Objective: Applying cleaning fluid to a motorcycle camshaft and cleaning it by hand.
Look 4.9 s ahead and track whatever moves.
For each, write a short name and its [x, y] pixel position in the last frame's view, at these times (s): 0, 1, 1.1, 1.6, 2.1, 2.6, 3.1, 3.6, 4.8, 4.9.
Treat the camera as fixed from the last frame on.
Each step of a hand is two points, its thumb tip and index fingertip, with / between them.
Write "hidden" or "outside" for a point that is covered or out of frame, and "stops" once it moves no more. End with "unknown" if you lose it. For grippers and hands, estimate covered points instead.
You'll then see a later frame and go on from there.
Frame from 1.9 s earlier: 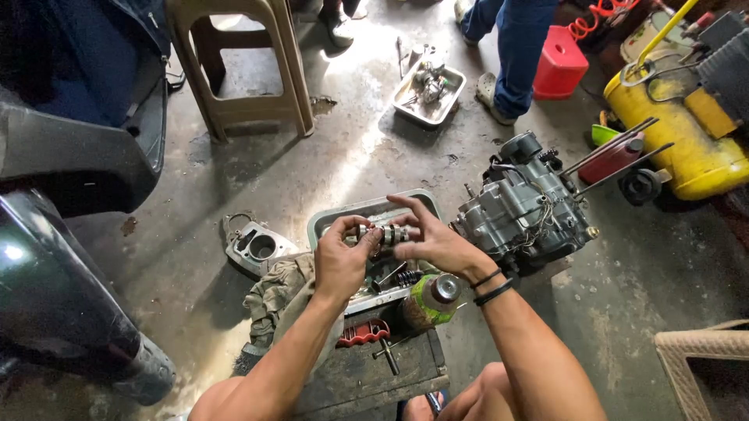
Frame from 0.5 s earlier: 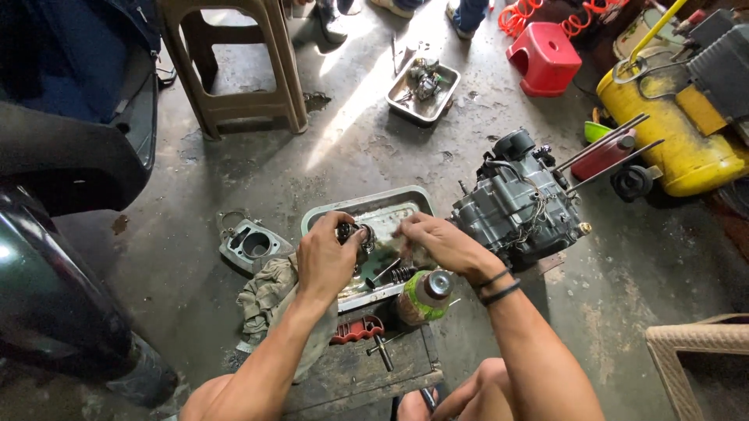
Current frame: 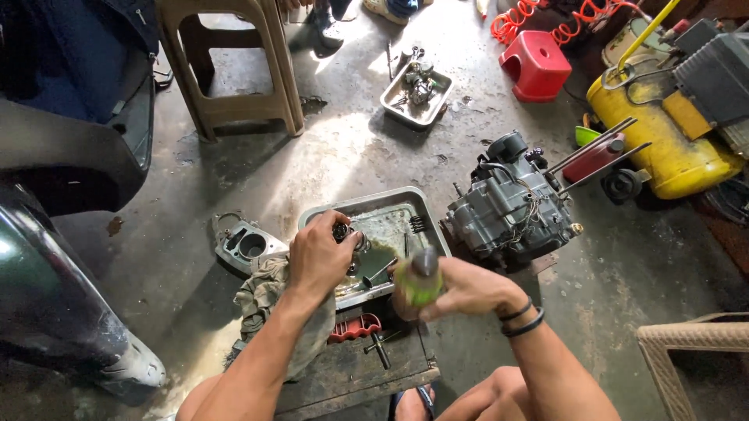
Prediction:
plastic bottle with green label: [417, 284] [408, 266] [408, 265] [439, 269] [407, 299] [415, 298] stops
right hand: [416, 318]/[393, 284] [406, 289]/[407, 244] [406, 288]/[408, 243] [428, 298]/[417, 251] [420, 349]/[379, 274] [384, 215]/[371, 236] [386, 223]/[375, 233] [381, 232]/[366, 232] [386, 229]/[377, 228] [378, 234]/[369, 220]

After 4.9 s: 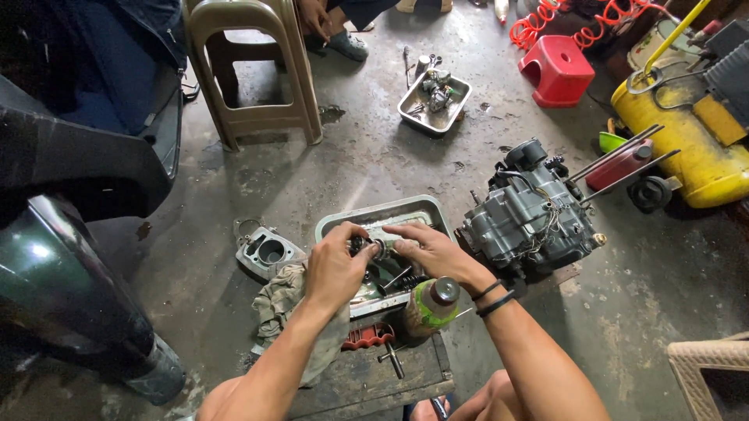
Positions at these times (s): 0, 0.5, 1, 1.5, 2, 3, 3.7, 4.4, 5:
metal camshaft with bearings: [369, 247] [362, 245] [367, 248] [364, 246] [370, 248] [366, 250] [371, 255] [373, 254] [387, 253]
left hand: [377, 254]/[368, 242] [372, 250]/[364, 241] [374, 254]/[367, 243] [374, 250]/[365, 239] [381, 254]/[371, 242] [371, 252]/[364, 241] [380, 257]/[372, 247] [384, 258]/[375, 238] [398, 271]/[389, 247]
right hand: [393, 244]/[384, 229] [398, 240]/[392, 235] [396, 237]/[398, 253] [397, 246]/[397, 248] [391, 253]/[382, 235] [391, 258]/[382, 228] [386, 272]/[377, 244] [386, 278]/[379, 241] [393, 271]/[386, 244]

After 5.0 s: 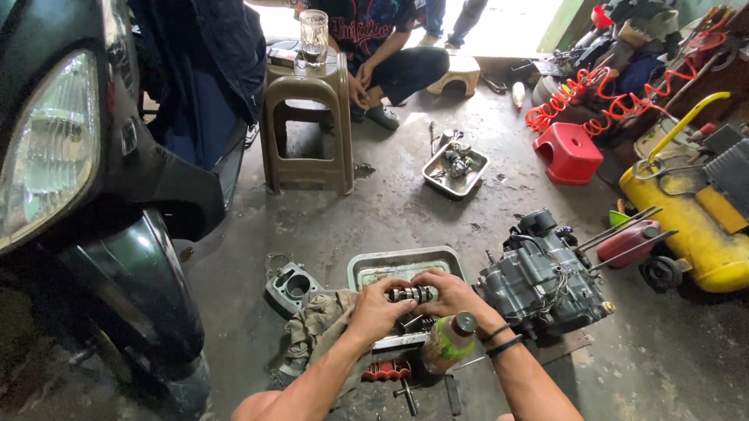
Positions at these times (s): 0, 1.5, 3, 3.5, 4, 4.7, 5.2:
metal camshaft with bearings: [411, 294] [391, 294] [393, 295] [386, 294] [390, 296] [390, 297] [396, 293]
left hand: [421, 309]/[414, 288] [397, 305]/[398, 290] [398, 289]/[398, 277] [397, 301]/[389, 287] [401, 311]/[402, 297] [389, 316]/[400, 288] [405, 299]/[402, 278]
right hand: [415, 312]/[410, 287] [432, 290]/[431, 283] [460, 294]/[455, 278] [455, 294]/[452, 276] [454, 296]/[451, 280] [472, 337]/[457, 293] [446, 372]/[438, 346]

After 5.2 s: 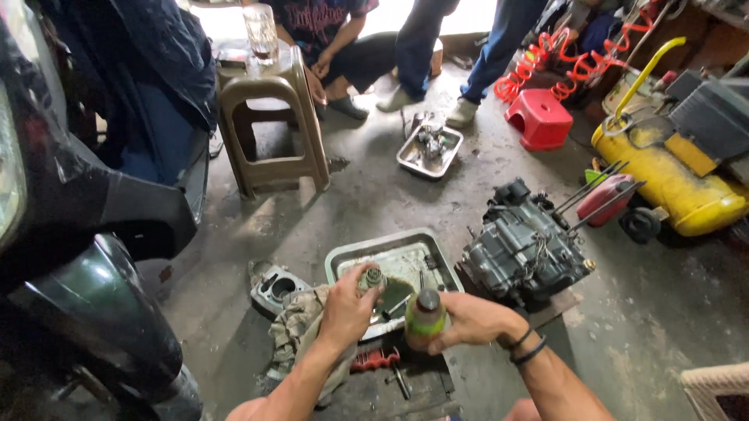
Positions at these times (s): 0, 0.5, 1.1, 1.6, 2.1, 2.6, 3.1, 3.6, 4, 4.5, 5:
plastic bottle with green label: [425, 322] [442, 258] [438, 280] [440, 272] [437, 272] [436, 272] [437, 270] [474, 263] [479, 260] [447, 296] [441, 298]
left hand: [383, 287]/[379, 266] [387, 285]/[374, 262] [377, 271]/[365, 253] [385, 276]/[368, 251] [385, 277]/[372, 254] [385, 277]/[373, 254] [386, 281]/[373, 256] [367, 274]/[353, 257] [380, 286]/[362, 256] [390, 295]/[389, 274] [391, 295]/[383, 274]
right hand: [429, 354]/[419, 330] [433, 292]/[442, 254] [435, 309]/[439, 266] [439, 303]/[445, 258] [439, 302]/[441, 263] [436, 304]/[439, 261] [438, 302]/[443, 259] [462, 281]/[463, 253] [465, 288]/[473, 248] [448, 326]/[457, 283] [441, 326]/[450, 281]

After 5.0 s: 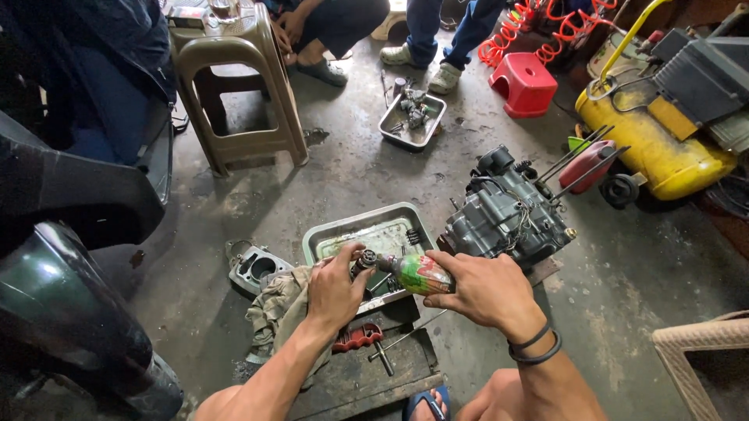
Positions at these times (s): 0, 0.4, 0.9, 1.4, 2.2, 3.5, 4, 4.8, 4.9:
metal camshaft with bearings: [364, 262] [361, 259] [361, 257] [351, 252] [351, 252] [348, 247] [355, 250] [364, 250] [364, 248]
plastic bottle with green label: [421, 274] [420, 275] [420, 276] [418, 279] [420, 276] [396, 311] [408, 310] stops
left hand: [371, 271]/[363, 250] [368, 272]/[360, 244] [367, 271]/[360, 246] [354, 259]/[346, 233] [359, 257]/[349, 232] [360, 255]/[348, 228] [367, 256]/[355, 231] stops
right hand: [421, 302]/[431, 255] [422, 305]/[430, 257] [418, 305]/[427, 254] [417, 308]/[425, 261] [419, 305]/[426, 258] [398, 346]/[379, 296] [433, 250]/[408, 237] [362, 273]/[354, 252] [369, 272]/[358, 252]

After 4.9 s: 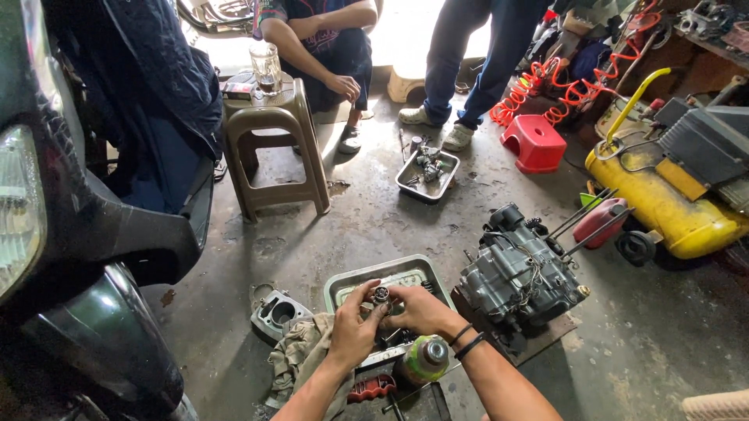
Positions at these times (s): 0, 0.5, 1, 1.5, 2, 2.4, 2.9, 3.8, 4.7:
right hand: [386, 322]/[376, 302] [385, 323]/[387, 312] [388, 330]/[386, 309] [386, 337]/[379, 296] [386, 328]/[380, 295] [384, 338]/[377, 297] [383, 338]/[381, 298] [387, 335]/[375, 296] [396, 307]/[391, 286]

